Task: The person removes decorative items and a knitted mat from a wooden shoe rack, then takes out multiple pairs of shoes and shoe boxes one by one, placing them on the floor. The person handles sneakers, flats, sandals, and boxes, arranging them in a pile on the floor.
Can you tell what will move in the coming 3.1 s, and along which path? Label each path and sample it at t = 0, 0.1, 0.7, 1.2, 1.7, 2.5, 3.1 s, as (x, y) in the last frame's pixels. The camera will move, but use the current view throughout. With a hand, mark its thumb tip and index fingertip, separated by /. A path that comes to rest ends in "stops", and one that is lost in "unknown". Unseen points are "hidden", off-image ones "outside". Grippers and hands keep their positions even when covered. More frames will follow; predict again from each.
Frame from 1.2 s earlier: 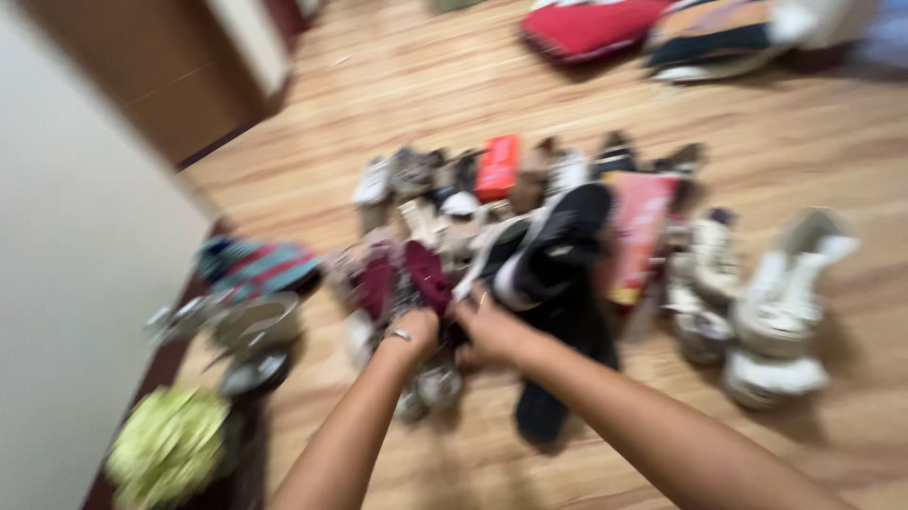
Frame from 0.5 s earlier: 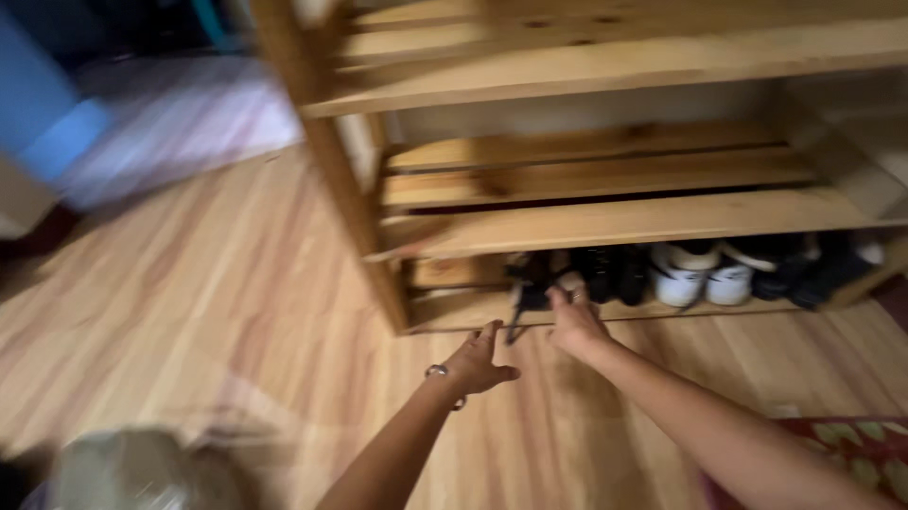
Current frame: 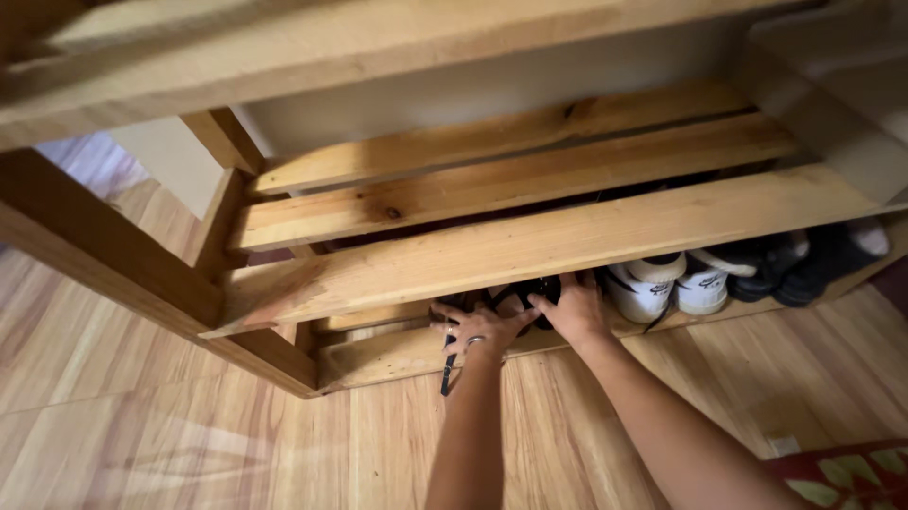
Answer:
pair of black strappy heeled sandals: (490, 303) (492, 304) (443, 378) outside hidden hidden hidden
pair of black studded boots: (550, 293) (552, 294) (522, 407) outside hidden hidden hidden
left hand: (539, 311)/(477, 299) (540, 311)/(473, 306) (453, 403)/(436, 412) outside unknown
right hand: (533, 297)/(570, 254) (535, 295)/(566, 261) (534, 382)/(522, 346) outside unknown

